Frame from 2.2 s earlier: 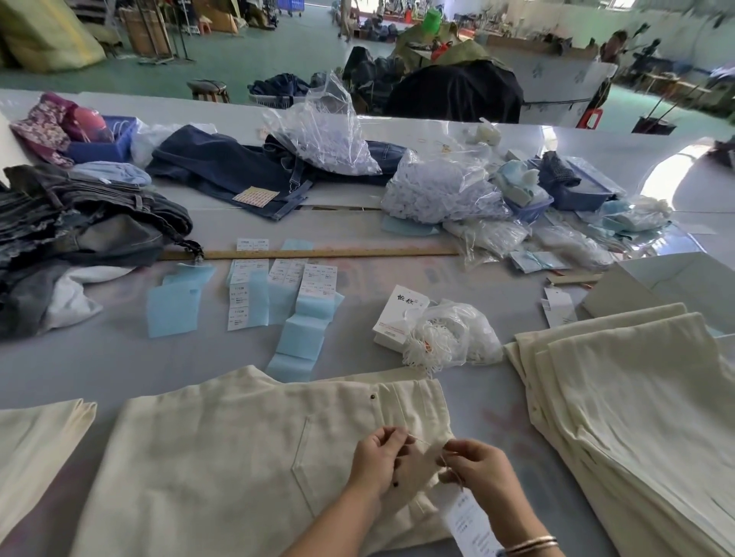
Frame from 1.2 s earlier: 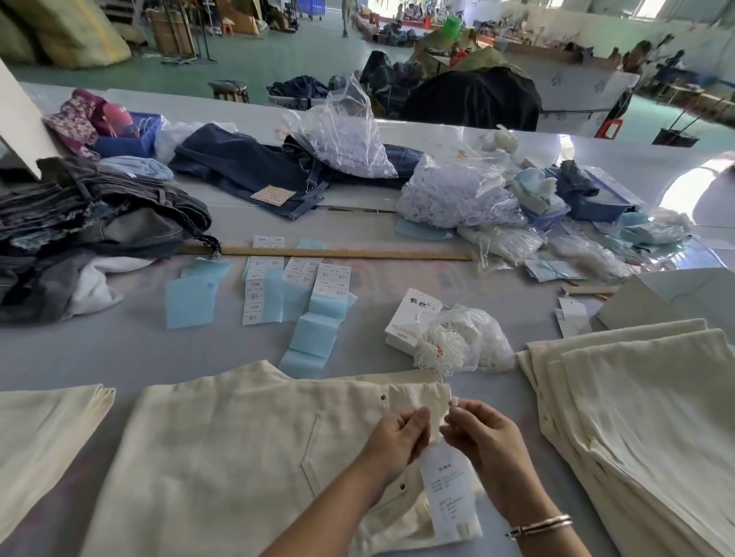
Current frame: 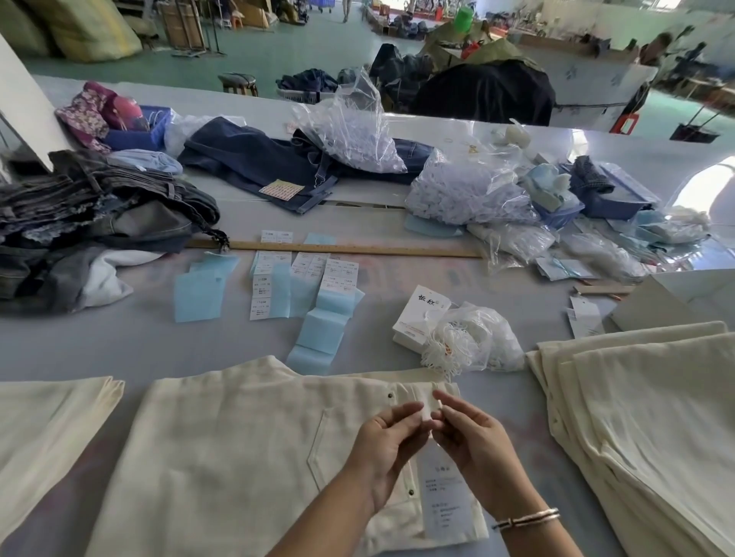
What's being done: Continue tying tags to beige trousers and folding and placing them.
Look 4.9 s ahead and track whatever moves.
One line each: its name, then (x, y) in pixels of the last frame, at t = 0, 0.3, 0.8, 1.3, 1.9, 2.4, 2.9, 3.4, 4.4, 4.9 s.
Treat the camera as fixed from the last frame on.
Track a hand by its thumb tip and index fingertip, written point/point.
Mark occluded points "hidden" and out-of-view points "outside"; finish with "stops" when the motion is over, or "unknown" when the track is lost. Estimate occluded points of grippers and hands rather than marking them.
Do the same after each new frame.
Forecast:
white hang tag: (443, 492) (439, 480) (468, 494) (546, 509) (546, 509) (546, 509) (492, 480) (466, 481) (526, 482) (527, 504)
thin white tag string: (432, 416) (445, 436) (459, 458) (458, 468) (462, 473) (453, 453) (469, 439) (464, 424) (465, 426) hidden
left hand: (420, 422)/(423, 412) (394, 444)/(403, 440) (454, 461)/(452, 464) (455, 470)/(459, 485) (463, 469)/(460, 469) (449, 448)/(452, 449) (451, 421)/(459, 428) (465, 424)/(468, 428) (466, 426)/(462, 429) (230, 419)/(200, 399)
right hand: (438, 412)/(429, 396) (468, 433)/(462, 418) (484, 468)/(466, 455) (454, 458)/(455, 466) (461, 484)/(461, 489) (448, 463)/(448, 463) (484, 428)/(482, 423) (464, 419)/(455, 415) (457, 422)/(451, 420) (446, 416)/(442, 400)

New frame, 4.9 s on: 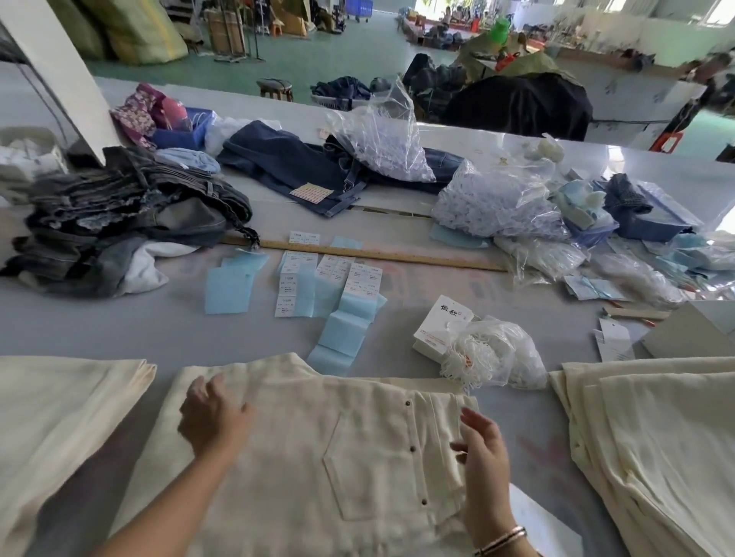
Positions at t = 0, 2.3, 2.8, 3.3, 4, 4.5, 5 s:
beige trousers: (304, 459) (603, 427) stops
beige trousers: (52, 425) hidden hidden hidden (296, 431) (263, 427) (208, 436)

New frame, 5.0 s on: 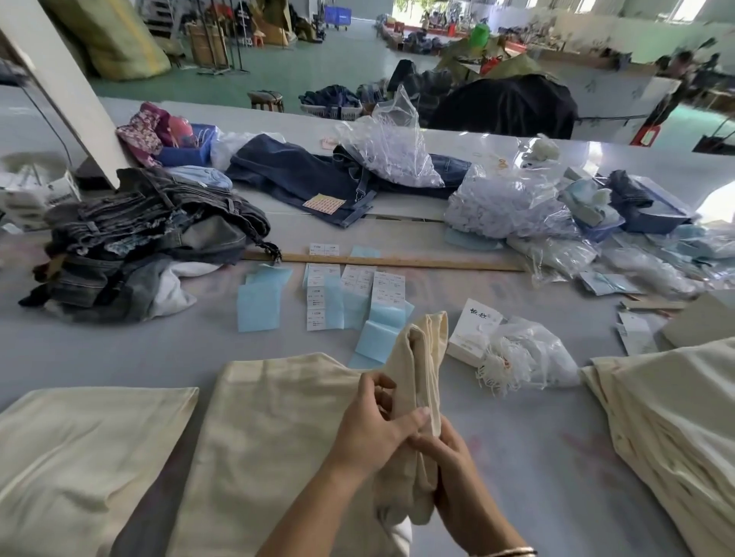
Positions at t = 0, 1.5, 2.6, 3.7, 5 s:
beige trousers: (304, 459) (301, 472) (345, 434) (346, 426) (346, 426)
white hang tag: (475, 326) (475, 326) (475, 326) (475, 319) (383, 342)
left hand: (431, 410)/(399, 384) (368, 441)/(371, 417) (390, 458)/(366, 402) (387, 460)/(364, 401) (371, 331)/(370, 322)
right hand: (396, 430)/(391, 402) (426, 459)/(404, 452) (450, 362)/(445, 341) (465, 341)/(471, 351) (386, 306)/(383, 291)

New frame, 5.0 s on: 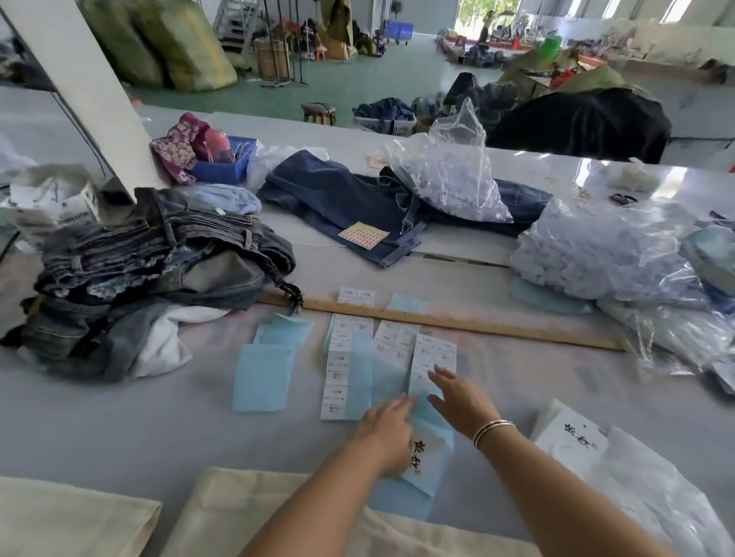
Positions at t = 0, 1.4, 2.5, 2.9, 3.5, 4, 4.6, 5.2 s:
white hang tag: (423, 457) (415, 458) outside outside outside outside outside (632, 539)
clear bag of tag strings: (657, 494) (657, 494) (657, 494) (657, 494) (657, 494) (637, 502) (656, 524) (699, 555)
small white sticker label: (427, 379) (492, 336) outside outside outside outside outside outside
thin white tag string: hidden hidden hidden hidden hidden hidden (643, 528) (691, 501)
left hand: (406, 434)/(405, 413) (396, 432)/(407, 402) outside outside outside outside outside outside
right hand: (429, 394)/(427, 369) (508, 336)/(503, 337) outside outside outside (655, 540)/(662, 540) (652, 524)/(660, 539) (694, 469)/(728, 499)

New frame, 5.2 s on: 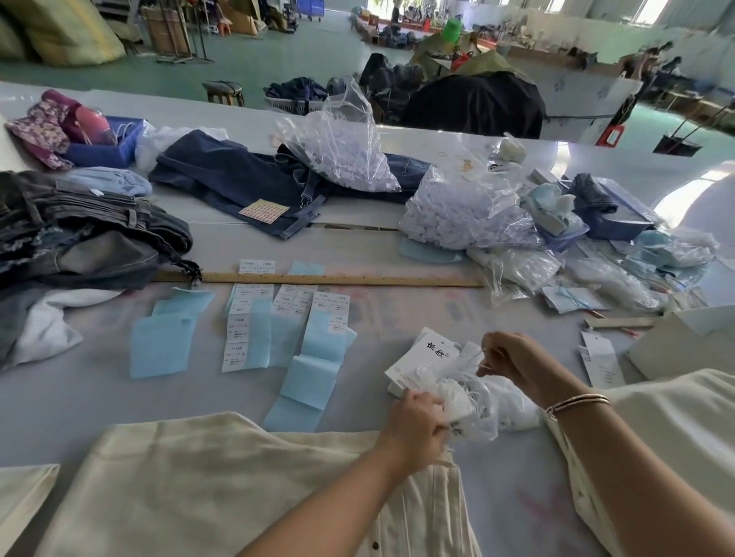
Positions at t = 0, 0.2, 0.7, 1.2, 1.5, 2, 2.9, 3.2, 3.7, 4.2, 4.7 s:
beige trousers: (253, 494) (253, 494) (253, 494) (253, 494) (253, 494) (253, 494) (253, 494) (253, 494) (250, 523) (247, 508) (247, 518)
white hang tag: (452, 404) (390, 431) (248, 516) (239, 528) (240, 534) (242, 540) (279, 549) outside outside outside hidden
clear bag of tag strings: (488, 402) (471, 398) stops
small white sticker label: (383, 447) (391, 438) (326, 479) (227, 541) (229, 547) (232, 552) outside outside outside outside hidden
thin white tag string: (478, 365) (445, 365) (297, 436) (285, 470) (285, 489) (285, 487) (319, 487) (383, 505) (453, 516) (448, 513) (440, 459)
left hand: (444, 427)/(443, 425) (397, 414)/(399, 424) (274, 458)/(292, 487) (253, 464)/(259, 482) (259, 464)/(260, 487) (264, 472)/(268, 488) (287, 480)/(290, 500) (355, 512)/(353, 538) (388, 460)/(392, 456) (440, 456)/(431, 450) (435, 452)/(429, 452)
right hand: (483, 346)/(493, 356) (444, 367)/(445, 387) (308, 446)/(301, 463) (285, 469)/(273, 493) (276, 489)/(266, 500) (282, 488)/(274, 508) (329, 469)/(330, 485) (421, 454)/(415, 473) (444, 493)/(434, 482) (443, 479)/(436, 484) (437, 464)/(437, 471)

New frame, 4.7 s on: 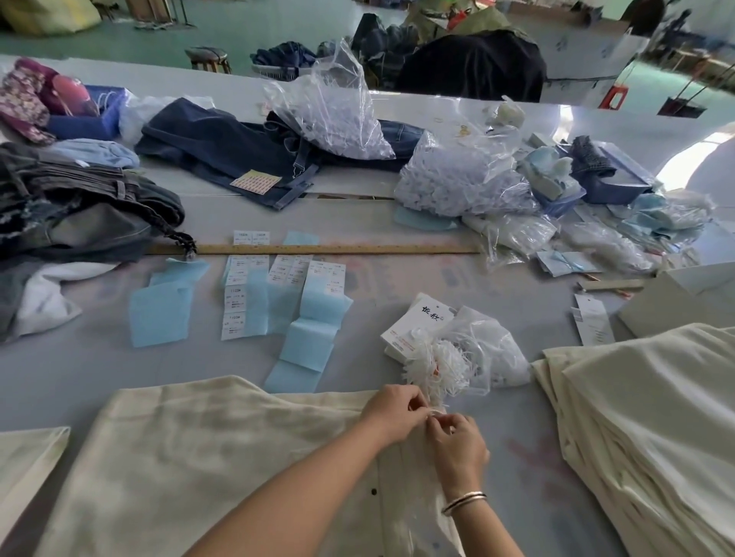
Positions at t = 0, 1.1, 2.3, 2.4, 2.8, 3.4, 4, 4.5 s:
white hang tag: hidden hidden (526, 448) (523, 450) (444, 395) (472, 407) (477, 417) (478, 437)
thin white tag string: (434, 413) (444, 434) (444, 416) (446, 417) (433, 399) (421, 391) stops
left hand: (429, 407)/(424, 407) (417, 403)/(416, 409) (419, 390)/(421, 399) (423, 388)/(424, 399) (428, 378)/(422, 399) (412, 381)/(423, 403) (411, 382)/(421, 403) (417, 385)/(421, 411)
right hand: (431, 418)/(432, 424) (454, 448)/(452, 446) (468, 420)/(467, 422) (465, 416)/(460, 418) (446, 398)/(440, 399) (426, 394)/(420, 388) (422, 398)/(414, 391) (418, 394)/(409, 396)

